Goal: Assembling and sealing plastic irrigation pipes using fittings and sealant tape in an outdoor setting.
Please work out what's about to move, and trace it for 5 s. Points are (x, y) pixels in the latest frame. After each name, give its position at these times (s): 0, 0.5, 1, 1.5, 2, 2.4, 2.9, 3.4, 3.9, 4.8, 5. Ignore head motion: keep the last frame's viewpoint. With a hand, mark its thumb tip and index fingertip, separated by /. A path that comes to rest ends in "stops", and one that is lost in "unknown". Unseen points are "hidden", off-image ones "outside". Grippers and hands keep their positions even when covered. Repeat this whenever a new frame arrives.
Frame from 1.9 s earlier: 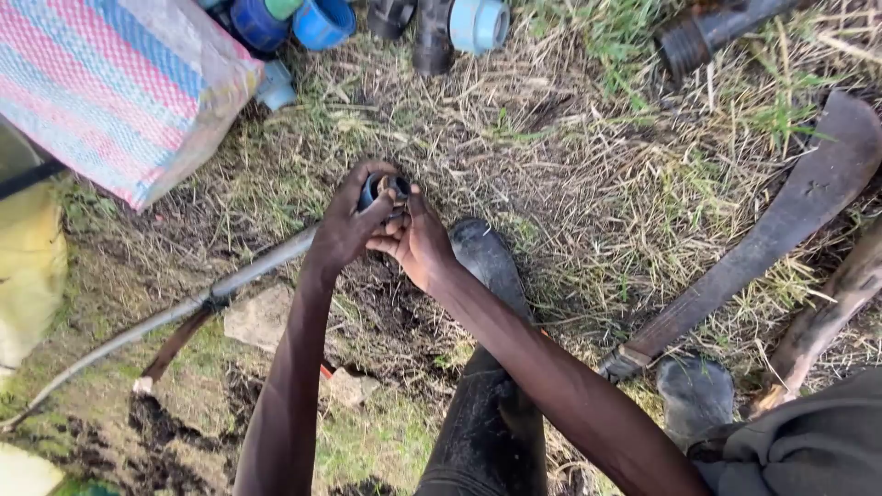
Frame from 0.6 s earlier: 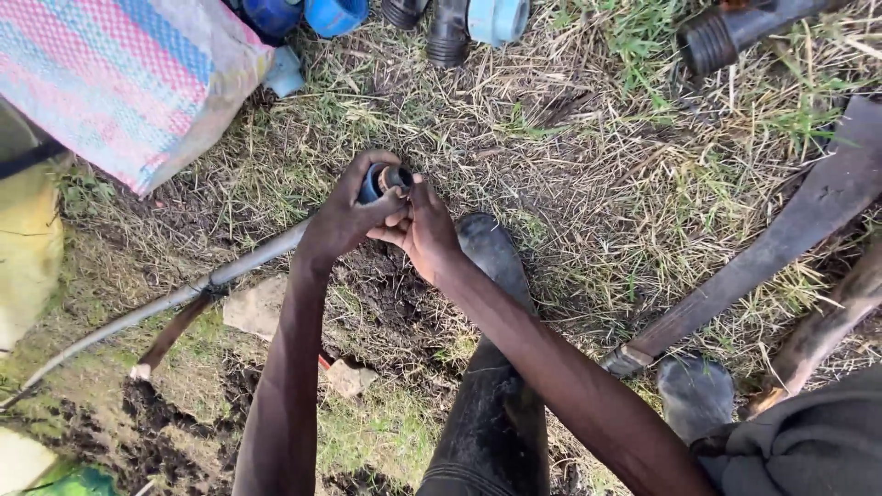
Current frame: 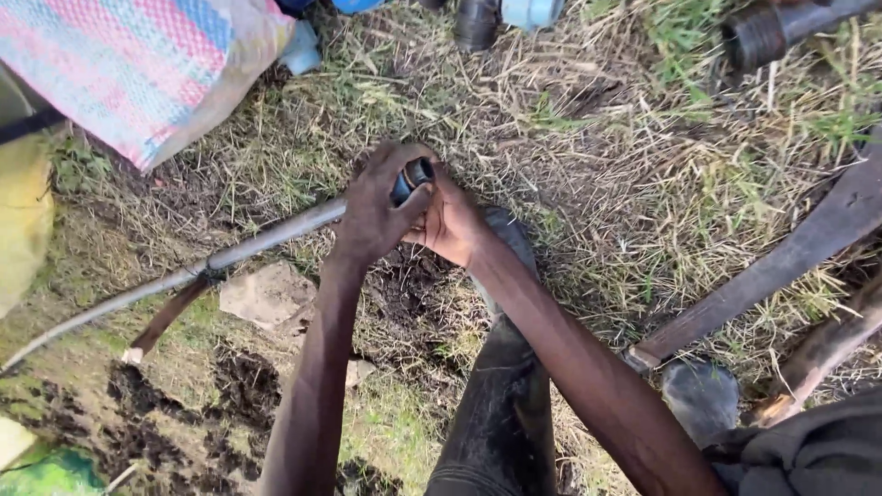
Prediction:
grey plastic pipe: (241, 252) (249, 248) (266, 252) (249, 268) (240, 251) (236, 249) (257, 251) (284, 248) (267, 267) (257, 262) (258, 261)
blue compression nut: (408, 180) (410, 180) (413, 165) (408, 180) (403, 176) (401, 173) (413, 172) (412, 176) (399, 192) (391, 199) (392, 194)
black tee fitting on grey pipe: (786, 25) (786, 25) (786, 25) (786, 25) (786, 25) (786, 25) (786, 25) outside (480, 154) (458, 156) (462, 151)
left hand: (426, 188)/(432, 155) (429, 191)/(431, 160) (437, 175)/(424, 136) (433, 200)/(417, 147) (395, 196)/(387, 174) (390, 192)/(386, 171) (395, 191)/(395, 166) (397, 199)/(391, 176) (426, 214)/(387, 164) (417, 207)/(391, 161) (408, 200)/(398, 163)
right hand: (430, 149)/(392, 181) (432, 162)/(405, 180) (448, 164)/(432, 178) (433, 179)/(426, 156) (424, 185)/(414, 152) (422, 181)/(414, 147) (436, 148)/(429, 136) outside (538, 160)/(530, 97) (499, 176)/(522, 125) (505, 173)/(528, 118)

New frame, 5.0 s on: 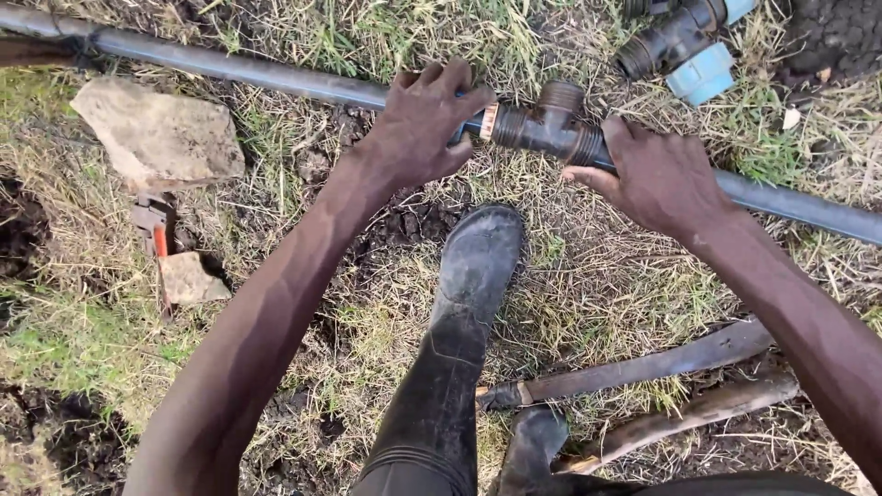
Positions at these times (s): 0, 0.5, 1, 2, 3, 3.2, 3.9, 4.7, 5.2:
grey plastic pipe: (248, 72) (238, 72) (234, 71) (330, 93) (296, 84) (282, 77) (309, 85) (269, 83) (264, 72)
black tee fitting on grey pipe: (549, 132) (549, 134) (550, 134) (573, 133) (554, 132) (554, 129) (553, 128) (508, 127) (516, 121)
left hand: (469, 138)/(489, 98) (474, 145)/(489, 98) (474, 146)/(486, 98) (492, 147)/(502, 98) (489, 146)/(502, 100) (487, 142)/(495, 101) (489, 147)/(487, 110) (486, 149)/(496, 98) (472, 136)/(474, 96)
right hand: (573, 178)/(616, 147) (563, 181)/(623, 161) (572, 173)/(600, 139) (593, 172)/(628, 162) (575, 172)/(603, 153) (575, 170)/(600, 146) (574, 166)/(590, 149) (488, 169)/(503, 98) (485, 145)/(501, 122)

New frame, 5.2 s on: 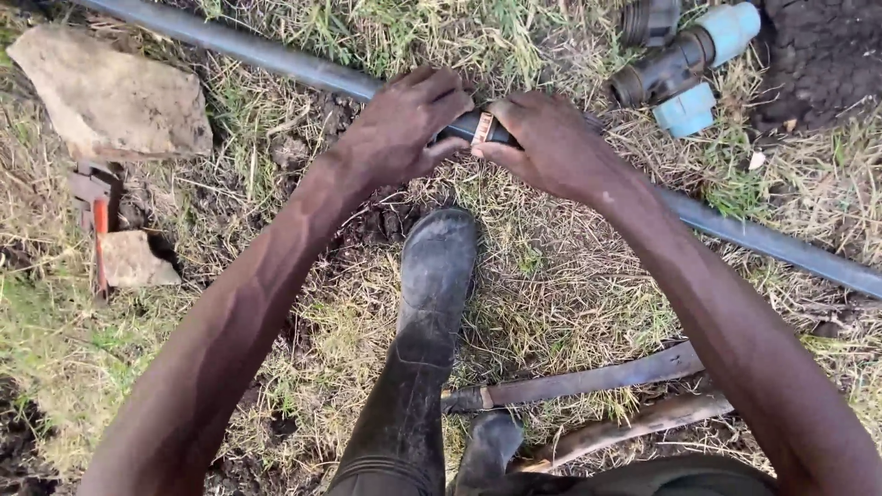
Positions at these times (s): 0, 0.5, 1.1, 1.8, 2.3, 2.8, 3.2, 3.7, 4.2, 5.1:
grey plastic pipe: (248, 48) (269, 58) (265, 57) (253, 51) (272, 59) (280, 64) (268, 55) (293, 69) (286, 66) (332, 76)
blue compression nut: hidden (440, 98) (437, 97) (442, 103) (443, 101) (443, 100) (443, 100) (442, 99) (438, 94) (413, 105)
black tee fitting on grey pipe: (507, 134) (509, 137) (513, 140) (510, 145) (515, 147) (517, 144) (512, 142) (513, 145) (519, 142) (576, 145)
left hand: (464, 143)/(470, 103) (454, 144)/(468, 108) (454, 143)/(466, 105) (458, 146)/(470, 113) (451, 149)/(471, 106) (457, 146)/(470, 103) (463, 146)/(472, 109) (461, 147)/(475, 101) (459, 144)/(470, 102) (519, 134)/(523, 94)
right hand: (476, 154)/(493, 133) (480, 153)/(494, 131) (482, 156)/(507, 137) (474, 161)/(502, 130) (478, 164)/(514, 142) (482, 165)/(506, 129) (469, 169)/(504, 131) (476, 164)/(505, 148) (486, 160)/(511, 144) (543, 161)/(557, 120)

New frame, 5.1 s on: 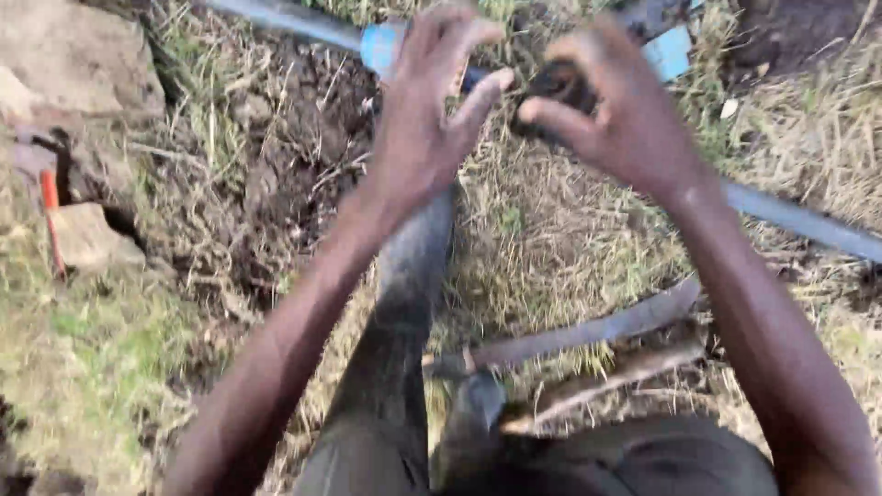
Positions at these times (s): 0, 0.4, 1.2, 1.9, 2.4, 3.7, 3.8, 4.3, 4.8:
blue compression nut: (383, 50) (383, 50) (384, 68) (398, 56) (402, 61) (395, 65) stops
black tee fitting on grey pipe: (558, 96) (569, 132) (532, 110) (532, 96) (529, 103) (601, 174) (602, 182) (613, 214) (643, 265)
black rubber sealing ring: hidden (465, 154) (464, 144) (468, 149) (464, 145) (529, 184) (528, 197) (526, 235) (571, 251)
left hand: (500, 85)/(502, 40) (479, 145)/(479, 124) (471, 117)/(473, 115) (478, 116)/(473, 114) (467, 116)/(466, 108) (519, 200)/(530, 156) (517, 209)/(530, 168) (514, 248)/(538, 200) (532, 255)/(576, 235)
right hand: (525, 114)/(538, 71) (595, 200)/(631, 152) (567, 160)/(591, 155) (569, 143)/(594, 142) (566, 152)/(584, 143) (648, 240)/(646, 217) (645, 248)/(644, 225) (664, 282)/(642, 240) (669, 320)/(650, 286)

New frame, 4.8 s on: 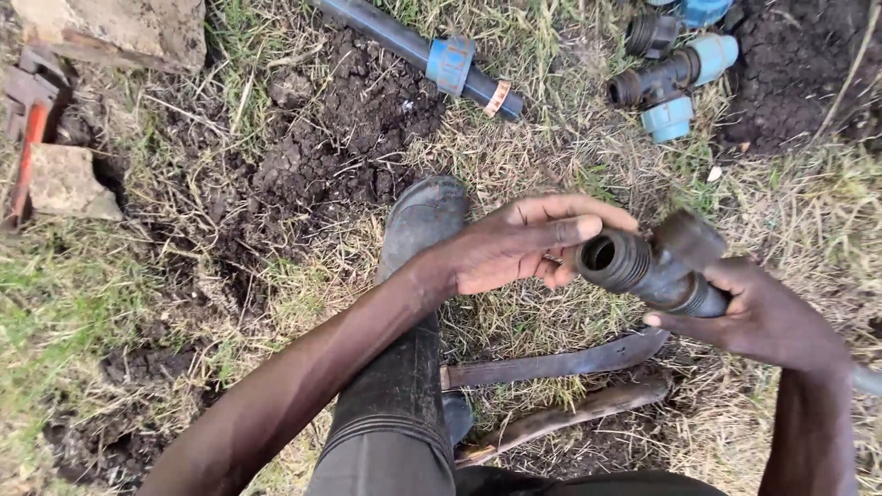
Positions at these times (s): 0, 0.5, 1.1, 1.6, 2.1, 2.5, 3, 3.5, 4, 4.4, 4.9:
black tee fitting on grey pipe: (661, 271) (648, 243) (637, 228) (614, 186) (617, 194) (633, 192) (635, 211) (628, 205) (633, 207) (632, 205) (638, 210)
left hand: (584, 237)/(622, 228) (586, 216)/(625, 207) (580, 198)/(616, 188) (566, 170)/(582, 147) (571, 159)/(586, 149) (572, 169)/(595, 152) (586, 199)/(602, 167) (578, 182)/(592, 157) (576, 185)/(598, 158) (577, 180)/(599, 158) (586, 190)/(604, 166)
right hand: (665, 334)/(651, 302) (643, 295)/(632, 265) (629, 273)/(624, 259) (611, 229)/(622, 221) (618, 241)/(638, 240) (627, 232)/(642, 227) (624, 245)/(640, 198) (626, 242)/(631, 196) (632, 240)/(637, 194) (633, 245)/(638, 196) (633, 251)/(638, 204)

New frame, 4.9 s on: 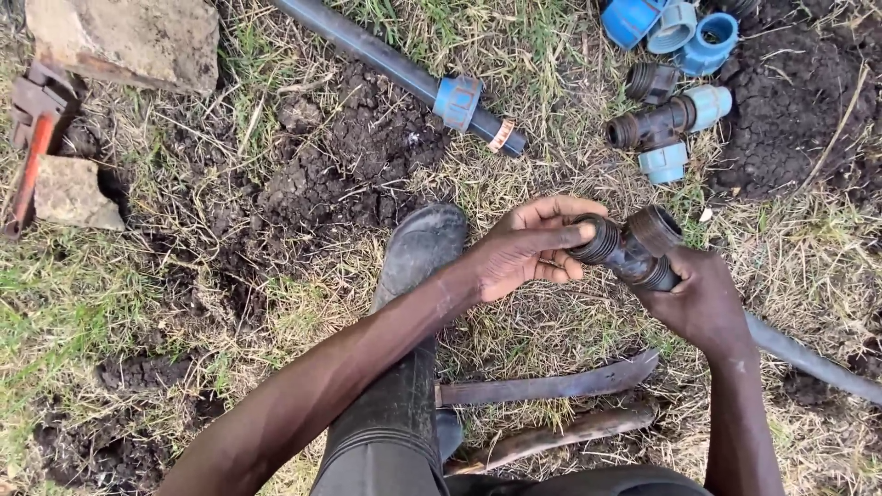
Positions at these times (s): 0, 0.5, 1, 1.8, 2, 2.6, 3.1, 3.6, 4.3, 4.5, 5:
grey plastic pipe: (361, 44) (361, 44) (361, 44) (361, 44) (361, 44) (361, 44) (361, 44) (359, 26) (347, 13) (344, 8) outside
black tee fitting on grey pipe: (631, 254) (627, 262) (646, 263) (630, 268) (624, 267) (624, 265) (589, 230) (565, 160) stops
left hand: (582, 239)/(600, 213) (582, 250)/(595, 228) (589, 261)/(614, 224) (583, 255)/(596, 233) (581, 253)/(590, 237) (573, 248)/(587, 232) (544, 220)/(554, 192) (485, 125)/(480, 127) (487, 120)/(479, 132) stops
right hand: (625, 288)/(631, 243) (623, 292)/(628, 261) (634, 295)/(631, 276) (620, 300)/(623, 279) (621, 297)/(624, 287) (616, 295)/(618, 249) (591, 282)/(608, 238) (570, 199)/(579, 177) (568, 198)/(576, 182) (567, 194)/(574, 177) (568, 198)/(580, 175)

